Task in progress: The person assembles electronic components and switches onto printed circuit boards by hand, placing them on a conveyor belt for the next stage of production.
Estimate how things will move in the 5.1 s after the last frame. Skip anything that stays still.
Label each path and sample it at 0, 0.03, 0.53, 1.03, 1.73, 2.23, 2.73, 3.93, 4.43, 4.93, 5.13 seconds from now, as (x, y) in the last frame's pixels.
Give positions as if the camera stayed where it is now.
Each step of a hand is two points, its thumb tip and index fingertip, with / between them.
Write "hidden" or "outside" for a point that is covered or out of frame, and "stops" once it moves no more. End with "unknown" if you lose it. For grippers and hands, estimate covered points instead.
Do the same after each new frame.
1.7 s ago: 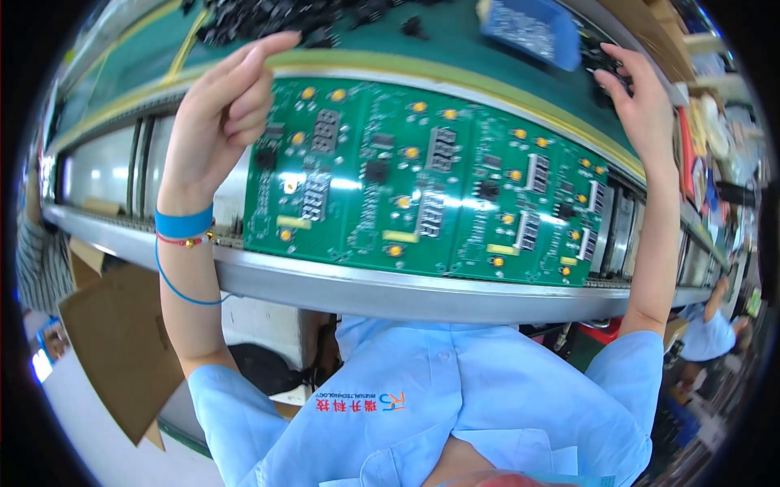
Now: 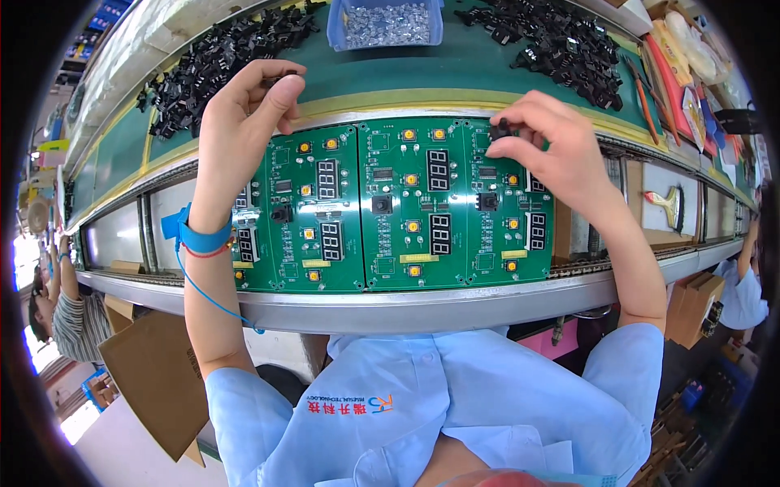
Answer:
black rotary switch: (278, 82) (281, 81) (310, 96) (342, 113) (383, 142) (389, 140) stops
black rotary switch: hidden hidden hidden hidden hidden (544, 72) (546, 96) (497, 259) stops
black rotary switch: hidden hidden hidden hidden hidden hidden (234, 78) (362, 230) (377, 259) (398, 263) (398, 261)
left hand: (296, 83)/(300, 70) (299, 82)/(303, 70) (314, 88)/(319, 73) (343, 125)/(353, 92) (373, 148)/(383, 131) (270, 86)/(264, 72) (256, 72)/(235, 70) (367, 254)/(373, 220) (375, 272)/(380, 251) (384, 272)/(394, 240) (260, 238)/(240, 205)
right hand: (498, 144)/(502, 122) (497, 147)/(499, 126) (481, 151)/(498, 136) (530, 71)/(520, 45) (535, 71)/(524, 52) (525, 79)/(538, 63) (548, 109)/(544, 86) (545, 81)/(549, 66) (521, 69)/(518, 51) (513, 73)/(511, 54) (509, 75)/(500, 54)

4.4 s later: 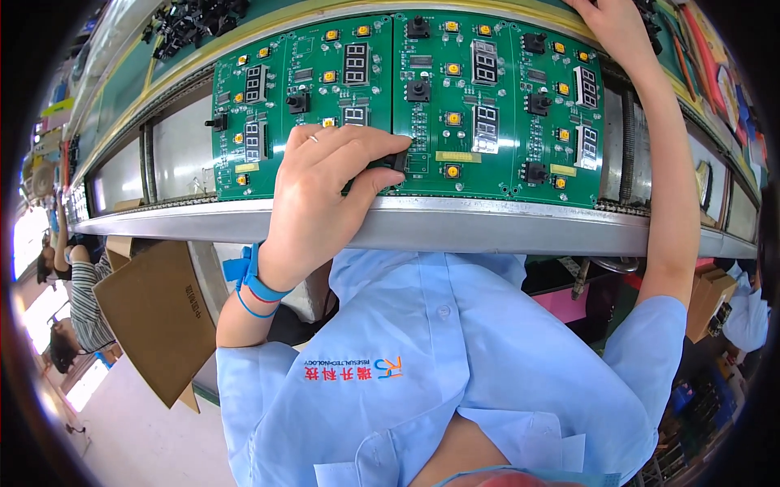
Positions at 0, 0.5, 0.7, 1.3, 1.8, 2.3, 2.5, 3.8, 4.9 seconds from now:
green circuit board panel: (392, 106) (392, 106) (392, 106) (479, 100) (462, 92) stops
black rotary switch: (534, 43) (534, 43) (534, 43) (605, 67) (619, 73) stops
black rotary switch: (418, 28) (418, 28) (418, 28) (511, 37) hidden hidden hidden (541, 44) (541, 44)
black rotary switch: (534, 173) (534, 173) (534, 173) (603, 184) (614, 183) stops
black rotary switch: (392, 161) (418, 165) (418, 162) (512, 171) (528, 170) (528, 170) (528, 170) (528, 170) hidden
black rotary switch: hidden hidden hidden outside (421, 18) (414, 31) (415, 33) (427, 30) (427, 30)
black rotary switch: hidden hidden hidden hidden hidden hidden hidden outside (439, 151)
left hand: (389, 174)/(398, 146) (401, 172)/(416, 130) (257, 129)/(238, 92) (277, 125)/(255, 135) outside outside outside (280, 42)/(293, 10) (285, 161)/(290, 125)
right hand: outside outside outside outside (432, 29)/(422, 10) (428, 38)/(417, 24) (432, 37)/(418, 21) outside (452, 174)/(428, 139)

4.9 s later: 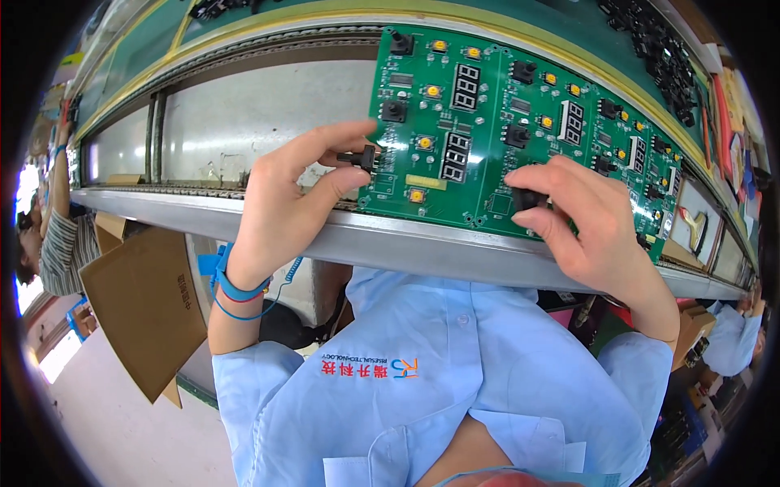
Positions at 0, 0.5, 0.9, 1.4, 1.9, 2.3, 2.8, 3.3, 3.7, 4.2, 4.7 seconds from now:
green circuit board panel: (536, 140) (536, 140) (536, 140) (536, 140) (536, 140) (536, 140) (536, 140) (581, 159) (583, 162) (656, 190) (694, 218)
black rotary switch: (609, 110) (609, 110) (609, 110) (609, 110) (609, 110) (609, 110) (609, 110) (619, 115) (623, 120) hidden hidden
black rotary switch: (523, 72) (523, 72) (523, 72) (523, 72) (523, 72) (523, 72) (523, 72) (542, 80) (559, 87) (649, 139) hidden
black rotary switch: (401, 44) (401, 44) (401, 44) (401, 44) (401, 44) (411, 46) (413, 46) (430, 49) (460, 60) (599, 108) hidden
black rotary switch: (528, 198) (534, 196) (540, 193) (532, 195) (511, 212) (511, 212) (514, 208) (526, 205) (541, 204) (637, 228) hidden
black rotary switch: (362, 158) (374, 179) (395, 187) (391, 186) (391, 186) (391, 186) (391, 186) (411, 182) (442, 182) hidden hidden
left hand: (354, 170)/(369, 132) (359, 192)/(376, 163) (375, 181)/(390, 158) outside (381, 42)/(375, 17) (404, 56)/(412, 31) (376, 26)/(364, 21) (409, 89)/(394, 78) (421, 117)/(424, 83) (392, 115)/(400, 98) (397, 124)/(403, 114)
right hand: (528, 219)/(519, 185) (536, 197)/(527, 177) (529, 210)/(526, 171) (531, 212)/(525, 178) (518, 222)/(519, 204) (511, 235)/(515, 202) (508, 257)/(507, 234) (434, 272)/(400, 255) (420, 242)/(396, 203) (563, 217)/(563, 209) (653, 231)/(651, 221)

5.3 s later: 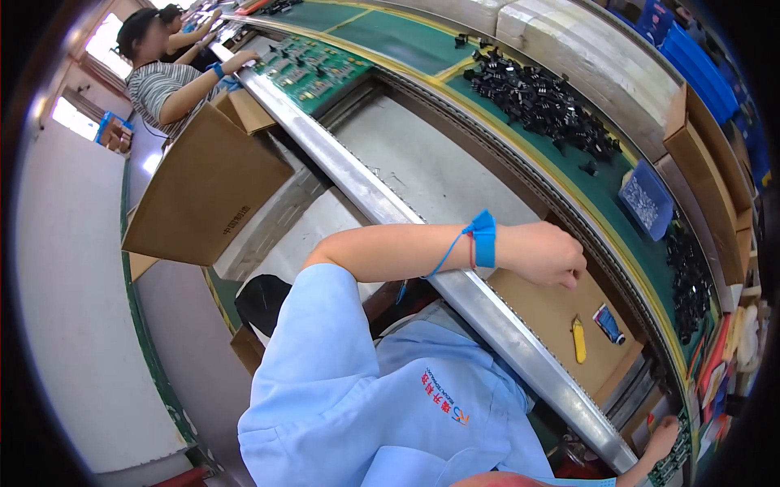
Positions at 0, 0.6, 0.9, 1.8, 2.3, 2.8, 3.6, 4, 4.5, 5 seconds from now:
green circuit board panel: (305, 71) (343, 97) (348, 98) (515, 243) (541, 273) stops
small clear LEDs: hidden hidden hidden hidden (645, 321) (635, 335) (628, 329) (627, 331) (643, 325) hidden
left hand: (568, 288)/(570, 279) (311, 70)/(301, 66) (319, 80)/(300, 87) (481, 267)/(474, 217) (637, 203)/(640, 183) (651, 198)/(648, 191) (624, 270)/(624, 276) (615, 287)/(616, 288) (619, 293)/(619, 298) (621, 279)/(615, 296)
right hand: (666, 422)/(666, 422) (652, 214)/(651, 198) (640, 201)/(641, 187) (672, 251)/(671, 242) (646, 323)/(647, 317) (637, 335)/(636, 328) (631, 333)/(634, 324) (630, 337)/(636, 326) (641, 330)/(650, 317) (608, 304)/(621, 286)

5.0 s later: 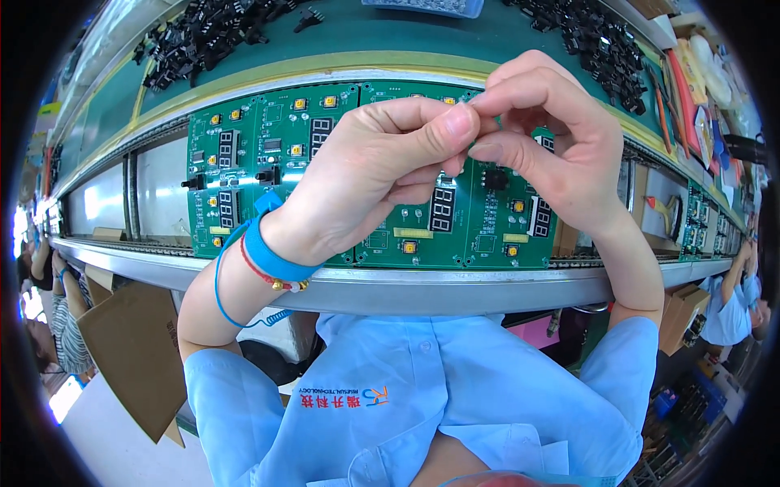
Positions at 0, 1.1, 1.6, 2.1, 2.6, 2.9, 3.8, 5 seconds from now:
bunch of small clear LEDs: (473, 112) hidden hidden hidden hidden (421, 110) hidden hidden
left hand: (457, 109)/(479, 134) (380, 78)/(427, 106) (400, 94)/(442, 111) (410, 109)/(435, 106) (407, 109)/(433, 103) (403, 104)/(438, 96) (317, 111)/(331, 95) (226, 114)/(265, 80)
right hand: (475, 156)/(471, 116) (509, 116)/(501, 108) (506, 118)/(490, 106) (489, 128)/(476, 106) (489, 131)/(476, 109) (492, 127)/(475, 100) (403, 105)/(400, 89) (381, 124)/(376, 121)

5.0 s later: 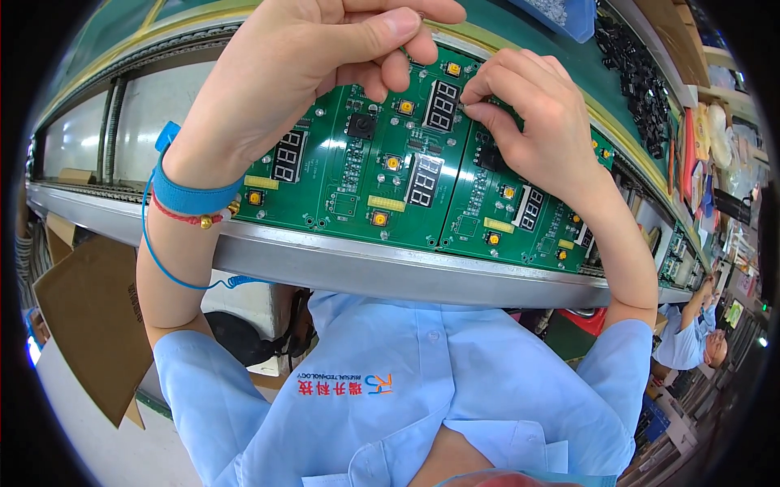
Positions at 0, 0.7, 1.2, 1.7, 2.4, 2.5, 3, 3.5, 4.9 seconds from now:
black rotary switch: hidden hidden hidden hidden hidden hidden hidden (604, 89) (575, 140)
left hand: (401, 18)/(458, 13) (450, 39)/(438, 64) outside outside outside outside outside outside outside
right hand: (481, 105)/(484, 101) (475, 62)/(468, 29) (463, 48)/(458, 34) (363, 70)/(354, 62) (370, 66)/(359, 63) (374, 54)/(361, 49) outside (603, 92)/(597, 80) (576, 146)/(582, 129)

